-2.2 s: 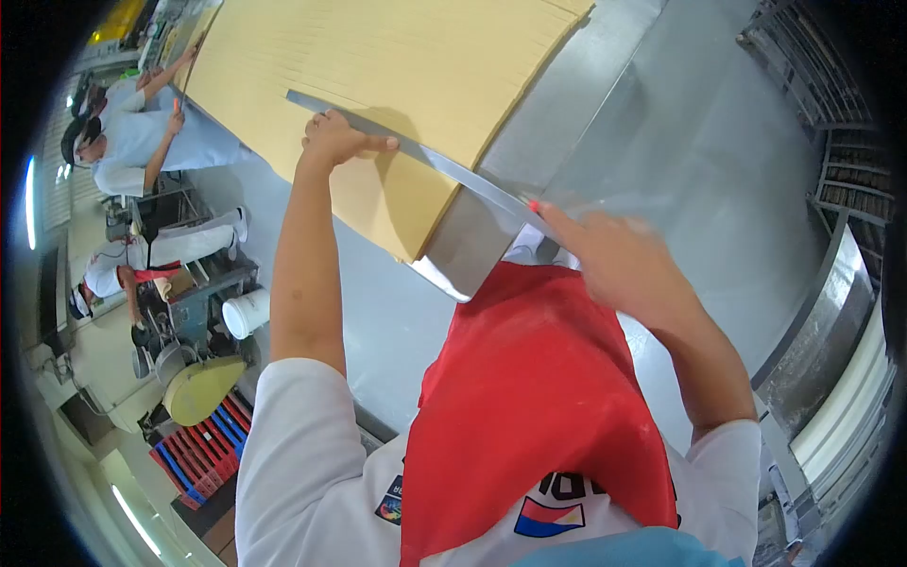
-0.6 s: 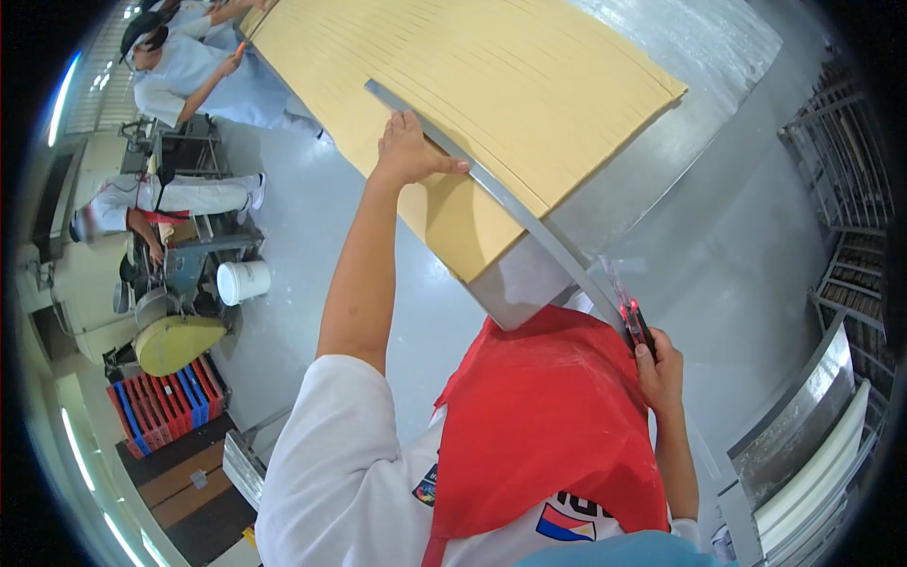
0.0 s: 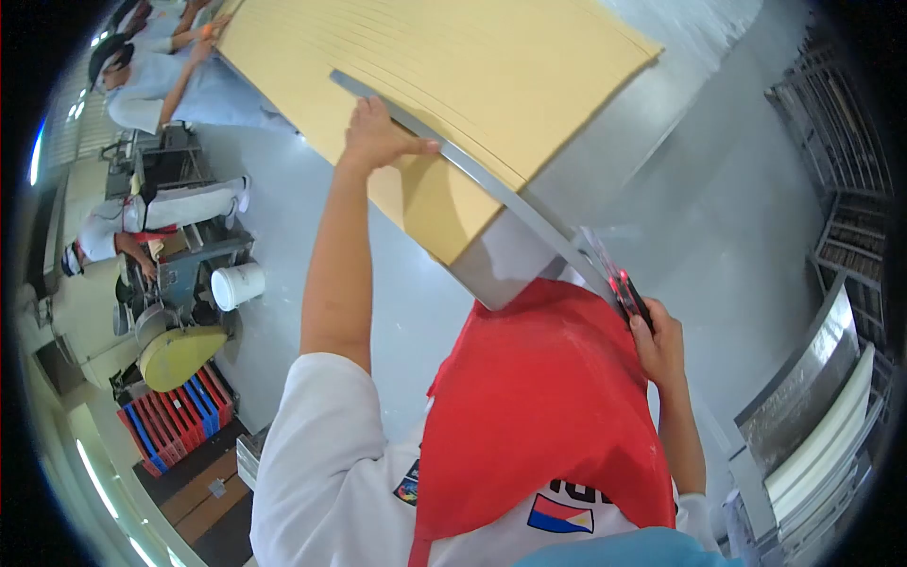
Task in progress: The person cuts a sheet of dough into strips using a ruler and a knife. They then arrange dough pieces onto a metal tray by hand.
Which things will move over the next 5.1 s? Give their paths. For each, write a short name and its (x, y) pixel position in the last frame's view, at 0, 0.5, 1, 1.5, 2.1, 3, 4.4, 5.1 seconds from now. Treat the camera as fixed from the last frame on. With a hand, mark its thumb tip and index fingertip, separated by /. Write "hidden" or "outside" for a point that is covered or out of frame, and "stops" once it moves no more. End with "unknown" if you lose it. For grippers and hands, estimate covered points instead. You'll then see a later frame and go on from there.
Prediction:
long metal ruler: (513, 201) (520, 206) (520, 204) (516, 200) (488, 176) (515, 189) (528, 211) (526, 212)
red and black utility knife: (624, 288) (624, 287) (622, 285) (507, 118) (369, 81) (414, 113) (639, 296) (628, 293)
right hand: (635, 318)/(635, 304) (637, 318)/(637, 303) (635, 315)/(635, 301) (530, 154)/(526, 119) (395, 92)/(381, 70) (451, 124)/(431, 112) (648, 325)/(647, 315) (636, 320)/(636, 309)

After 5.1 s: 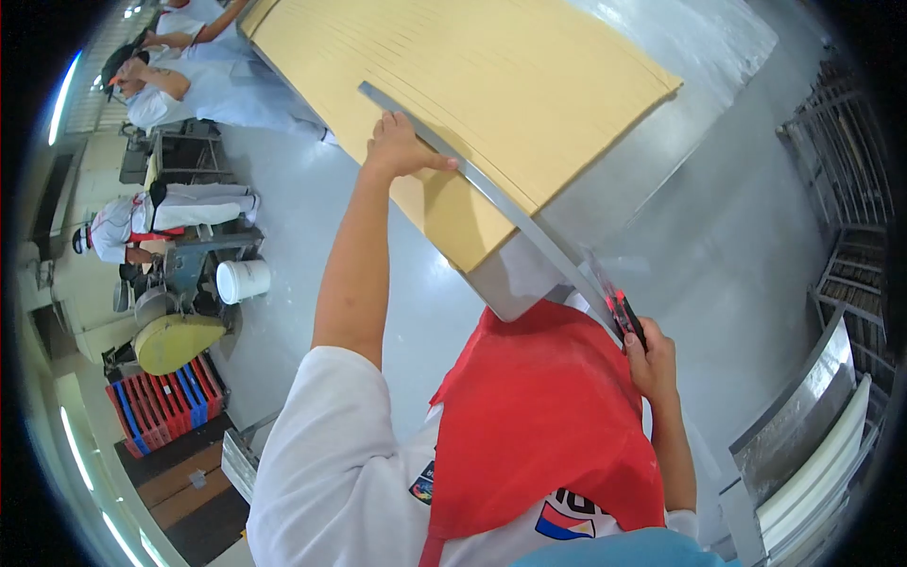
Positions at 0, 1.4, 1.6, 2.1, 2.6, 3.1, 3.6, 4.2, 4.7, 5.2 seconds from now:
long metal ruler: (527, 224) (530, 225) (523, 219) (504, 205) (482, 191) (523, 217) (528, 225) (527, 223) (515, 230) (515, 229)
red and black utility knife: (621, 308) (584, 193) (446, 119) (391, 94) (361, 83) (456, 149) (551, 234) (625, 309) (612, 317) (611, 318)
right hand: (628, 334)/(629, 323) (599, 229)/(597, 202) (472, 148)/(460, 110) (413, 109)/(402, 85) (381, 92)/(371, 79) (496, 174)/(468, 148) (596, 281)/(567, 238) (633, 334)/(633, 328) (621, 343)/(621, 334) (619, 342)/(621, 334)

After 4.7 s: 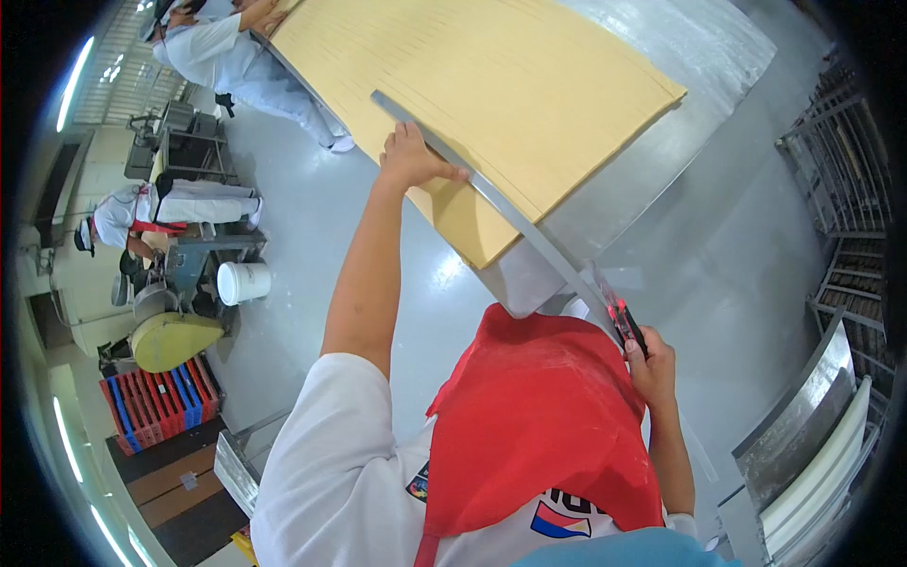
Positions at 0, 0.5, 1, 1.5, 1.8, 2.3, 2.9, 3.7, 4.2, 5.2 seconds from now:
long metal ruler: (529, 230) (528, 229) (533, 237) (533, 238) (534, 236) (525, 226) (496, 204) (515, 224) (532, 234) (518, 243)
red and black utility knife: (621, 316) (620, 317) (618, 315) (619, 314) (620, 314) (490, 138) (396, 102) (421, 132) (538, 229) (623, 334)
right hand: (629, 341)/(630, 334) (628, 340)/(629, 333) (627, 344)/(626, 333) (629, 342)/(629, 330) (629, 339)/(629, 331) (513, 170)/(507, 134) (418, 117)/(408, 95) (453, 149)/(432, 130) (581, 270)/(552, 229) (628, 363)/(628, 350)

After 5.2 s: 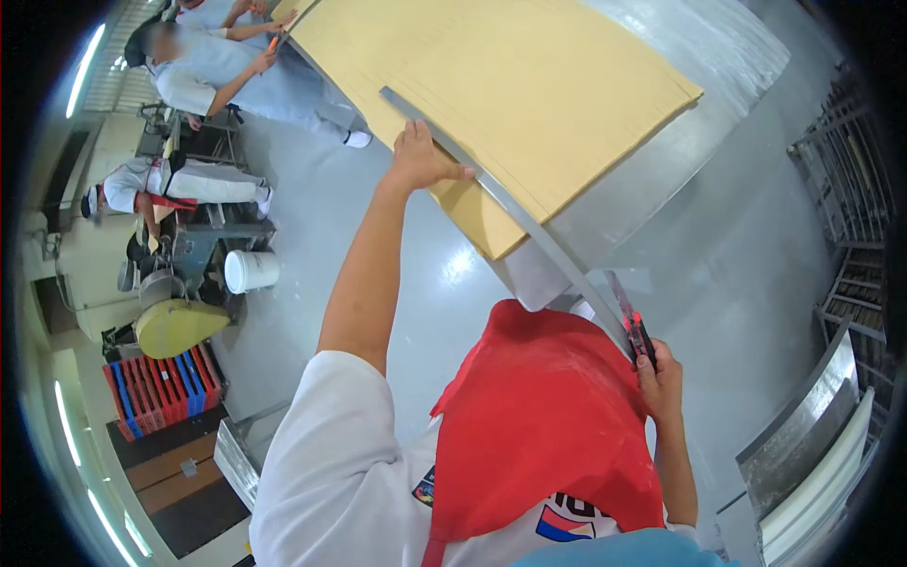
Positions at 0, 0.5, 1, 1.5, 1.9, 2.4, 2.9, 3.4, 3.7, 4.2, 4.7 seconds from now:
long metal ruler: (536, 231) (533, 231) (534, 228) (539, 233) (541, 233) (539, 233) (512, 202) (504, 196) (510, 204) (538, 225) (538, 231)
red and black utility knife: (636, 327) (634, 333) (634, 327) (634, 326) (632, 326) (617, 210) (412, 94) (394, 87) (393, 89) (521, 197) (619, 291)
right hand: (641, 357)/(641, 344) (638, 359)/(638, 347) (640, 357)/(641, 343) (641, 356)/(641, 340) (641, 354)/(640, 341) (622, 246)/(625, 220) (430, 117)/(424, 86) (416, 108)/(406, 83) (417, 103)/(409, 93) (560, 240)/(538, 204) (645, 328)/(638, 298)

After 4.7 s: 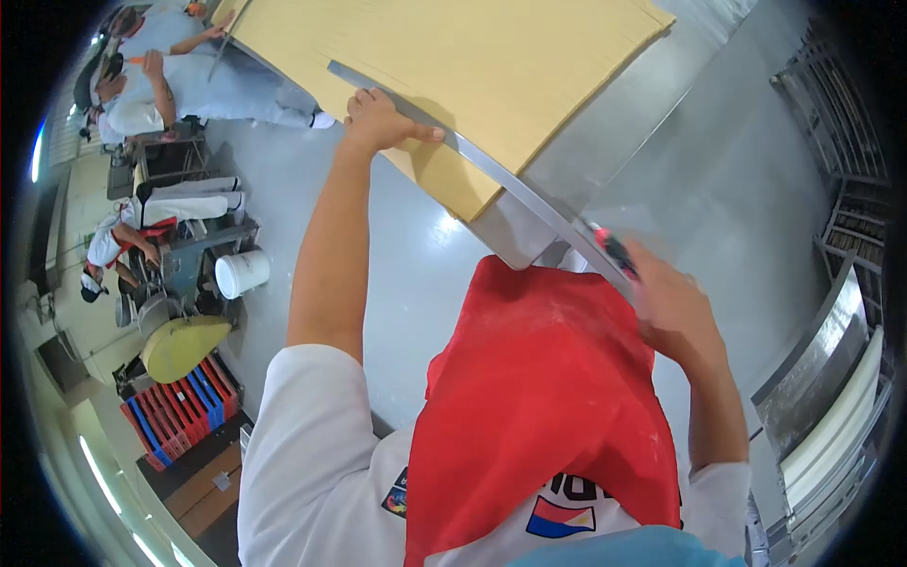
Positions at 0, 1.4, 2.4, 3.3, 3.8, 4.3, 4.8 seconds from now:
long metal ruler: (514, 186) (506, 195) (509, 197) (461, 163) (462, 163) (498, 183) (507, 192)
red and black utility knife: (608, 244) (627, 295) (634, 286) (350, 74) (325, 69) (446, 138) (566, 235)
right hand: (641, 282)/(630, 250) (637, 323)/(639, 307) (643, 310)/(642, 294) (370, 98)/(361, 67) (348, 88)/(341, 70) (488, 177)/(462, 139) (608, 285)/(585, 250)

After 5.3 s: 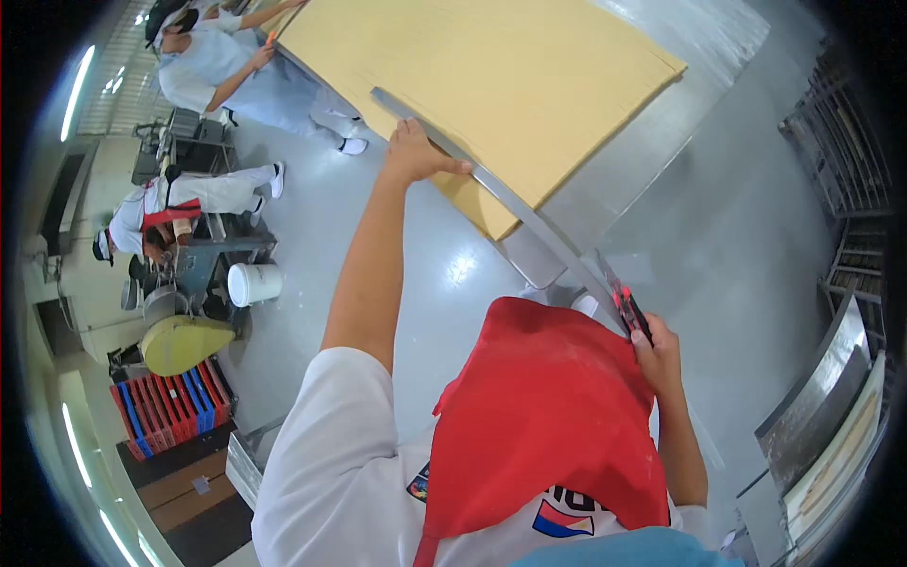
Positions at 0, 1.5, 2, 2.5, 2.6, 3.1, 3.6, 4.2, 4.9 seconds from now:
long metal ruler: (529, 217) (530, 231) (530, 231) (528, 228) (529, 229) (514, 214) (491, 198) (509, 211) (526, 228)
red and black utility knife: (626, 303) (620, 307) (621, 311) (623, 311) (634, 302) (413, 108) (389, 101) (402, 116) (534, 219)
right hand: (636, 334)/(633, 319) (634, 339)/(631, 321) (633, 341)/(630, 324) (634, 338)/(632, 324) (641, 327)/(641, 308) (437, 128)/(427, 102) (408, 122)/(399, 95) (429, 139)/(418, 119) (575, 261)/(552, 222)

